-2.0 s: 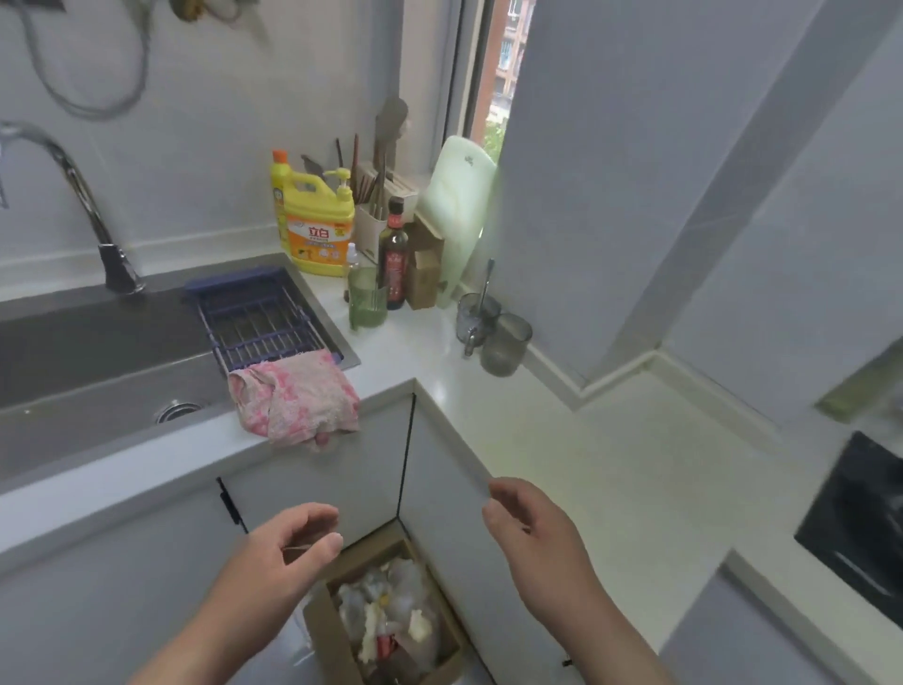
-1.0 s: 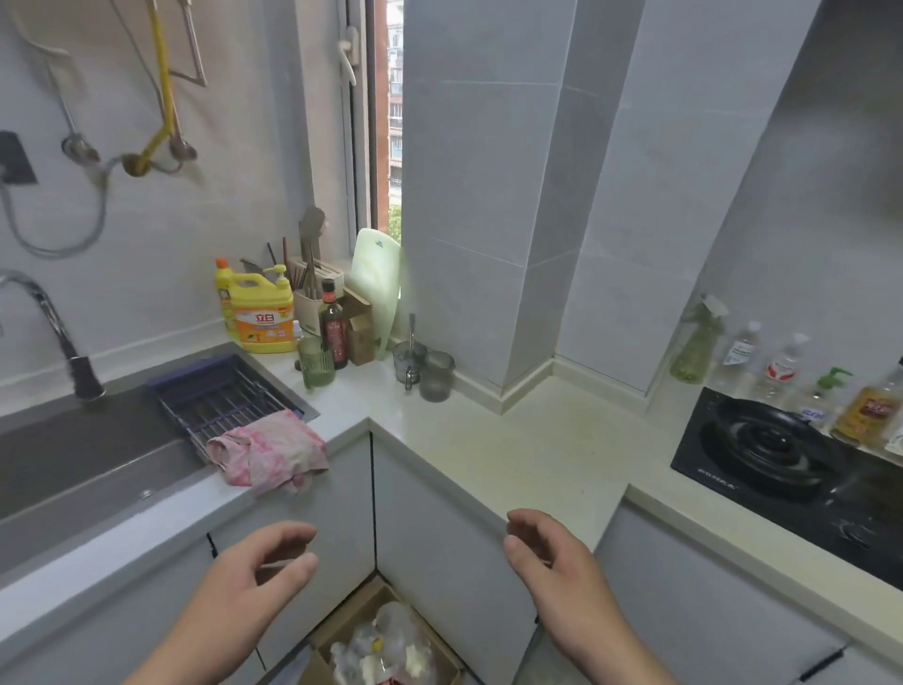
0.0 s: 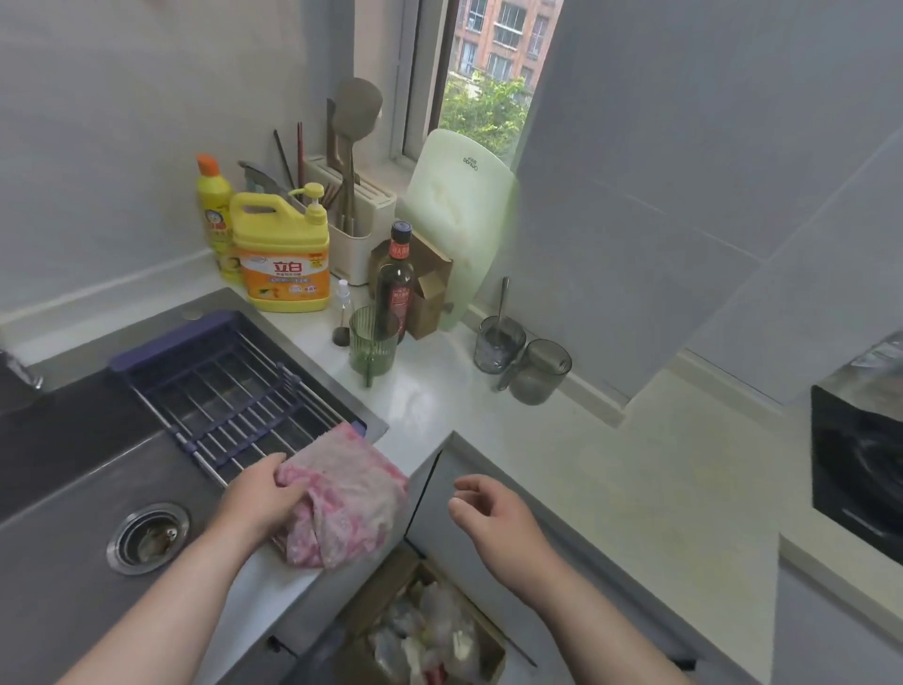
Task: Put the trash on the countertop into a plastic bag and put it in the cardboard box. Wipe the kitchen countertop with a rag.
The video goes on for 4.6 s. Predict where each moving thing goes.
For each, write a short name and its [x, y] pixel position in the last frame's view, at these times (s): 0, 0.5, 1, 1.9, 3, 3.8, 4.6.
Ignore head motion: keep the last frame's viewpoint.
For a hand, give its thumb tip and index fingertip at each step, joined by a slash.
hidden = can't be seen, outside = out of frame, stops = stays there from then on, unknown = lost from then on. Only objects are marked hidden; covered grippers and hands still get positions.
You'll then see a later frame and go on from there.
pink and white rag: [343, 497] [349, 504] [482, 576] outside outside outside outside
left hand: [307, 481]/[299, 482] [317, 490]/[307, 486] [456, 565]/[488, 538] outside outside unknown
right hand: [451, 498]/[451, 480] [444, 490]/[442, 472] [531, 551]/[518, 537] unknown

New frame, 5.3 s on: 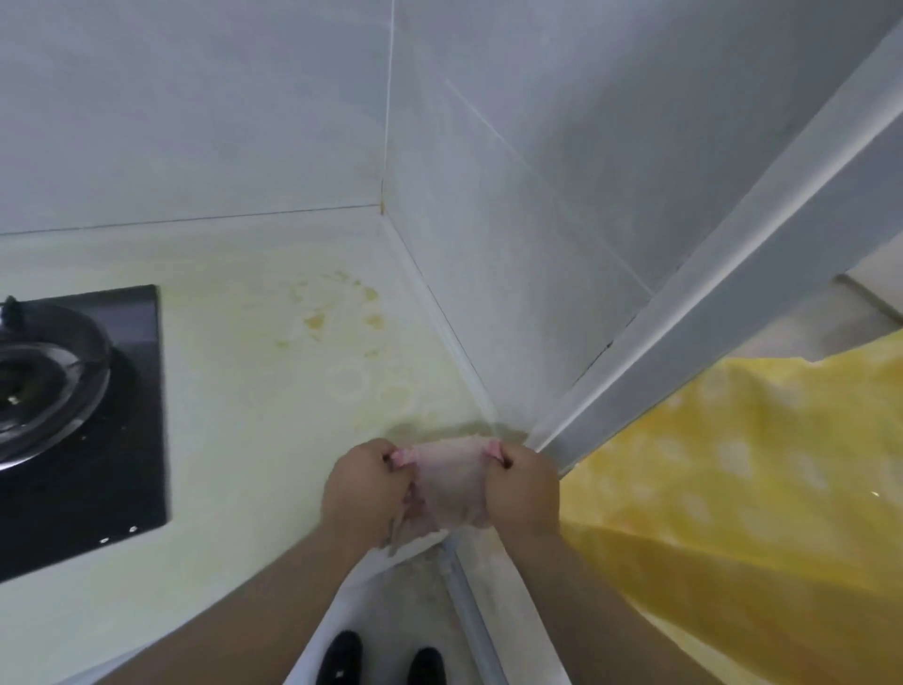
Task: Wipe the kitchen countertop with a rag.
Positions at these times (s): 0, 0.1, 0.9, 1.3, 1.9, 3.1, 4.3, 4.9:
pink and white rag: [446, 487] [442, 484] [435, 473] [433, 469] [414, 433] [378, 343] [354, 277] [339, 299]
left hand: [404, 463]/[404, 479] [402, 451]/[403, 466] [432, 496]/[413, 443] [426, 474]/[404, 419] [409, 424]/[387, 375] [373, 334]/[355, 295] [345, 263]/[332, 234] [330, 293]/[319, 262]
right hand: [496, 450]/[484, 460] [489, 441]/[477, 445] [449, 480]/[451, 439] [439, 465]/[447, 411] [419, 412]/[433, 367] [383, 329]/[397, 296] [354, 261]/[364, 233] [340, 288]/[349, 257]

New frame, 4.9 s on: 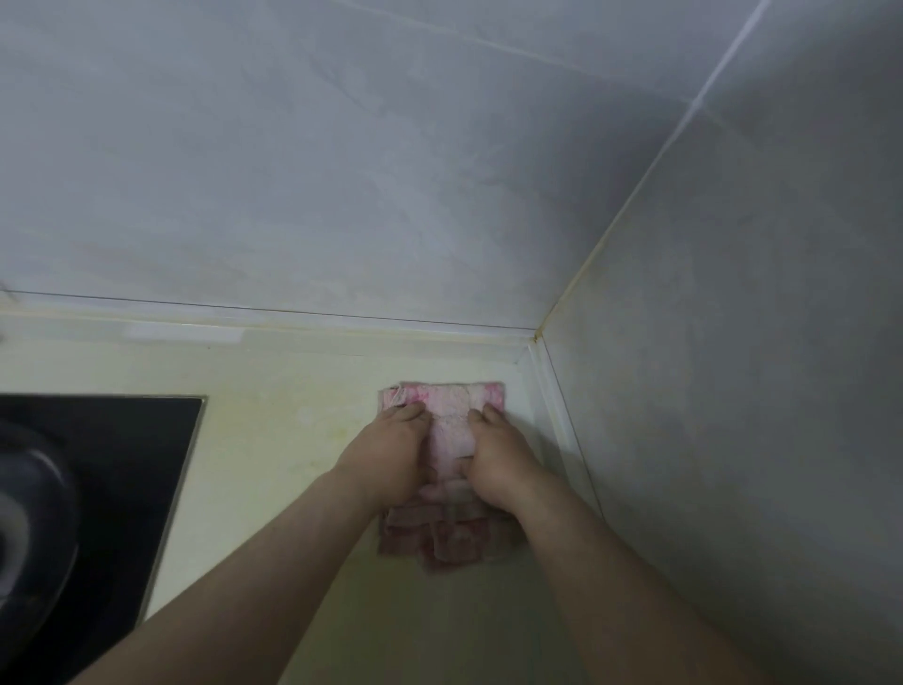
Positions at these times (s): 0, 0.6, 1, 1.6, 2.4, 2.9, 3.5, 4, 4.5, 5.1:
pink and white rag: [447, 473] [423, 558] [410, 632] outside outside [386, 668] [366, 493] [360, 433] [359, 433] [353, 544]
left hand: [438, 466]/[433, 404] [405, 561]/[404, 472] [392, 634]/[394, 530] outside/[381, 653] outside/[357, 658] [372, 647]/[352, 541] [356, 464]/[341, 398] [354, 403]/[339, 348] [342, 429]/[339, 359] [332, 551]/[326, 446]
right hand: [453, 456]/[475, 400] [433, 540]/[457, 467] [423, 611]/[454, 524] outside/[454, 645] outside/[447, 661] [402, 616]/[424, 530] [379, 449]/[402, 402] [367, 395]/[388, 351] [367, 447]/[368, 358] [358, 560]/[364, 440]

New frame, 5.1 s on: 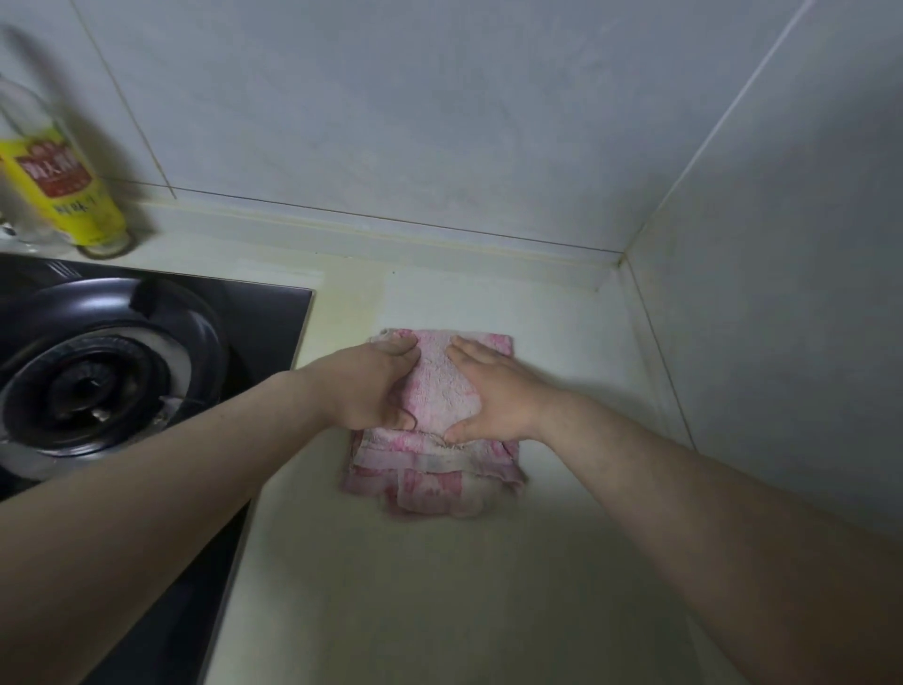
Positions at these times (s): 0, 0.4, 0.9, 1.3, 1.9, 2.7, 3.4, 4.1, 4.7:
pink and white rag: [437, 421] [441, 491] [451, 593] outside outside outside outside outside [326, 596]
left hand: [421, 419]/[417, 335] [424, 496]/[421, 394] [435, 601]/[428, 473] outside/[437, 556] outside/[427, 683] outside outside [304, 681]/[270, 574] [320, 551]/[308, 448]
right hand: [442, 434]/[450, 337] [449, 508]/[454, 393] [460, 611]/[464, 469] outside/[475, 552] outside/[464, 684] outside outside [332, 640]/[346, 543] [349, 529]/[362, 447]

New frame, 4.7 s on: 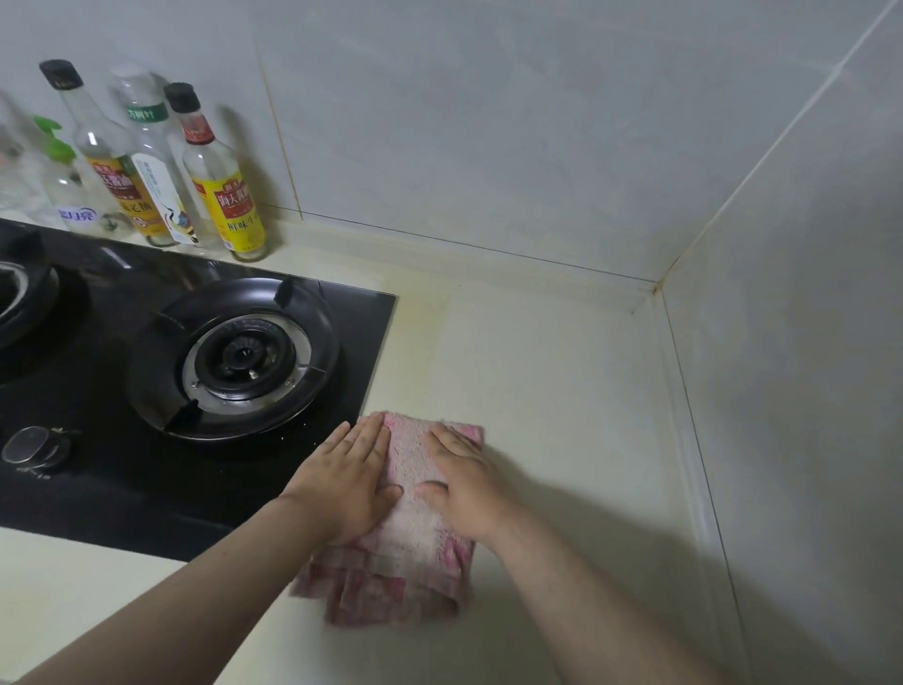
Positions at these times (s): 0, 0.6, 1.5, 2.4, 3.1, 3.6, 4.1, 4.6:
pink and white rag: [399, 520] [416, 448] [436, 351] [421, 323] [382, 307] [318, 282] [370, 301] [387, 330]
left hand: [401, 482]/[391, 414] [414, 408]/[403, 358] [434, 318]/[422, 283] [348, 335]/[326, 304] [340, 353]/[323, 328] [341, 357]/[324, 339] [339, 345]/[321, 325] [331, 335]/[319, 300]
right hand: [417, 476]/[429, 419] [428, 413]/[439, 365] [444, 322]/[455, 287] [403, 308]/[414, 268] [353, 292]/[353, 258] [285, 274]/[283, 246] [340, 291]/[339, 255] [357, 322]/[359, 283]

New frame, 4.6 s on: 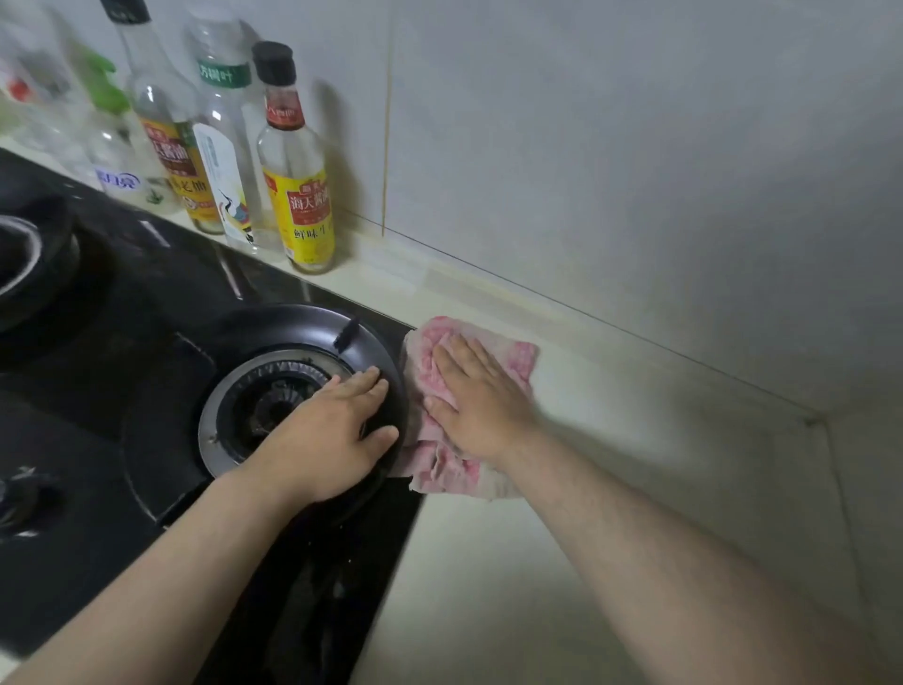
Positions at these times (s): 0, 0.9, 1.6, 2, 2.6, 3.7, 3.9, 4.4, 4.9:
pink and white rag: [463, 408] [386, 628] outside outside outside outside outside outside outside
left hand: [398, 416]/[389, 358] [217, 559]/[259, 509] [175, 579]/[235, 513] outside/[116, 649] outside outside outside outside outside
right hand: [428, 391]/[438, 337] [342, 600]/[350, 514] [272, 679]/[257, 598] outside outside outside outside outside outside

